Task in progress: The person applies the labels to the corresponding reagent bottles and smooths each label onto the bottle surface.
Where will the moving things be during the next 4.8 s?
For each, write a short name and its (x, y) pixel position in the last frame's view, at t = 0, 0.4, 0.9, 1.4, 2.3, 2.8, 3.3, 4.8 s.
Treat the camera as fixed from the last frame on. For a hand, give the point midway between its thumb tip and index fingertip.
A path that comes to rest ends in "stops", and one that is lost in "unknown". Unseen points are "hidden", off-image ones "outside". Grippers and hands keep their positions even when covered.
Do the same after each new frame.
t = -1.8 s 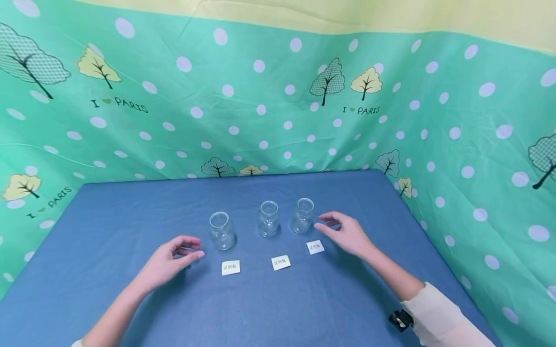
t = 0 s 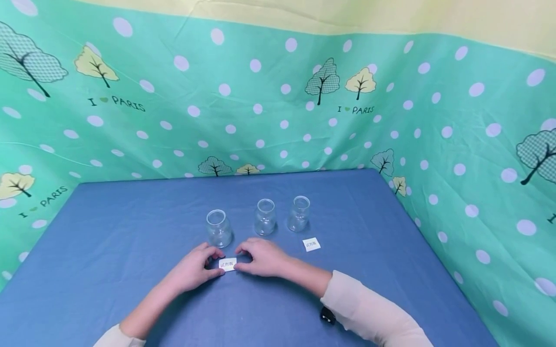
white label with handwriting: (228, 264) (227, 264) (227, 265) (233, 261) (241, 255) (240, 252) (240, 248) (244, 256)
left hand: (219, 268) (219, 269) (219, 269) (220, 265) (227, 267) (226, 263) (226, 260) (239, 262)
right hand: (231, 263) (229, 267) (228, 268) (234, 263) (243, 258) (242, 258) (243, 253) (240, 261)

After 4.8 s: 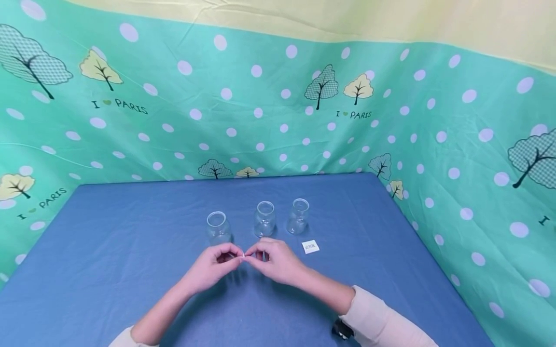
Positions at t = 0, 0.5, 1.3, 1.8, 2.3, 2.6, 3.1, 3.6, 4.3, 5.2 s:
white label with handwriting: (244, 256) (247, 255) (253, 243) (257, 239) (262, 239) (262, 240) stops
pale label backing paper: hidden hidden (243, 251) (243, 250) (241, 257) (234, 261) (228, 264) (224, 268) (224, 271) (226, 273)
left hand: (240, 262) (241, 262) (232, 264) (230, 263) (228, 267) (224, 270) (216, 274) (210, 279) (209, 282) (218, 264)
right hand: (240, 261) (248, 258) (258, 247) (264, 241) (268, 240) (268, 241) (268, 242) (267, 242) (268, 243) (266, 246)

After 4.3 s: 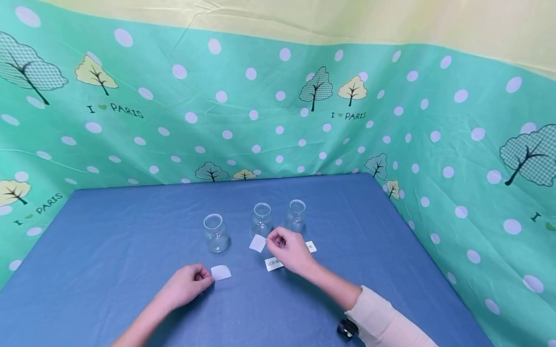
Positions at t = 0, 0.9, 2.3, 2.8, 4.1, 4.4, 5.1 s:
white label with handwriting: (258, 243) (257, 246) (240, 255) (243, 253) (233, 253) (229, 253) (217, 249)
left hand: (206, 284) (215, 266) (233, 258) (232, 259) (221, 258) (217, 257) (205, 255)
right hand: (264, 244) (263, 248) (241, 263) (239, 267) (237, 254) (234, 254) (221, 250)

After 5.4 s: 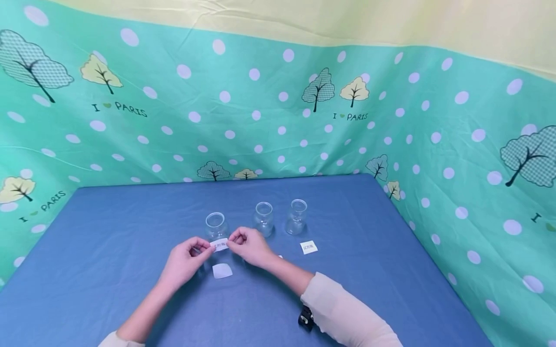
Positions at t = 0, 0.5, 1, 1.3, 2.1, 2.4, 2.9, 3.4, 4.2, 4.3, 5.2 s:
left hand: (207, 250) (206, 248) (204, 245) (205, 236) (203, 236) (207, 239) (203, 239) (199, 247) (226, 253) (231, 255) (265, 267)
right hand: (224, 245) (222, 243) (223, 240) (220, 234) (221, 232) (220, 236) (221, 234) (228, 237) (247, 244) (251, 245) (276, 259)

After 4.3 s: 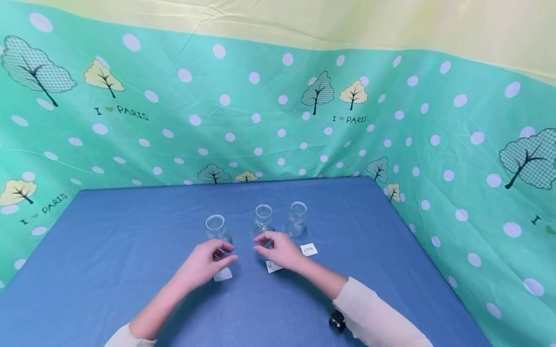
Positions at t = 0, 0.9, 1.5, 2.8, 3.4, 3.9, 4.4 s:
white label with handwriting: (273, 267) (273, 264) (274, 264) (271, 252) (269, 248) (267, 251) (264, 247)
left hand: (231, 257) (265, 270) (266, 270) (261, 262) (260, 257) stops
right hand: (251, 247) (276, 261) (276, 267) (273, 256) (265, 253) stops

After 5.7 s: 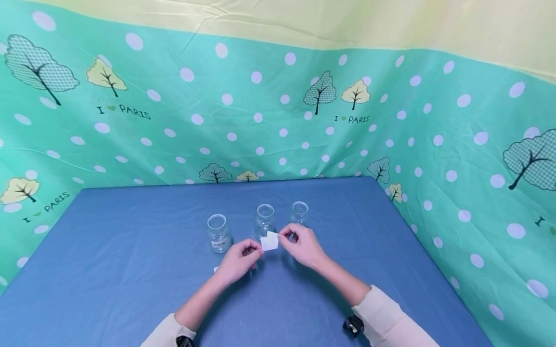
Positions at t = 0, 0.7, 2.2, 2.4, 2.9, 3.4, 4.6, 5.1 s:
pale label backing paper: (268, 245) (270, 245) (270, 258) stops
left hand: (259, 255) (261, 258) (258, 268) (256, 269) (255, 262) (261, 247) (261, 242) (259, 241)
right hand: (276, 239) (283, 235) (286, 235) (286, 236) (283, 237) (279, 239) (267, 248) (273, 243)

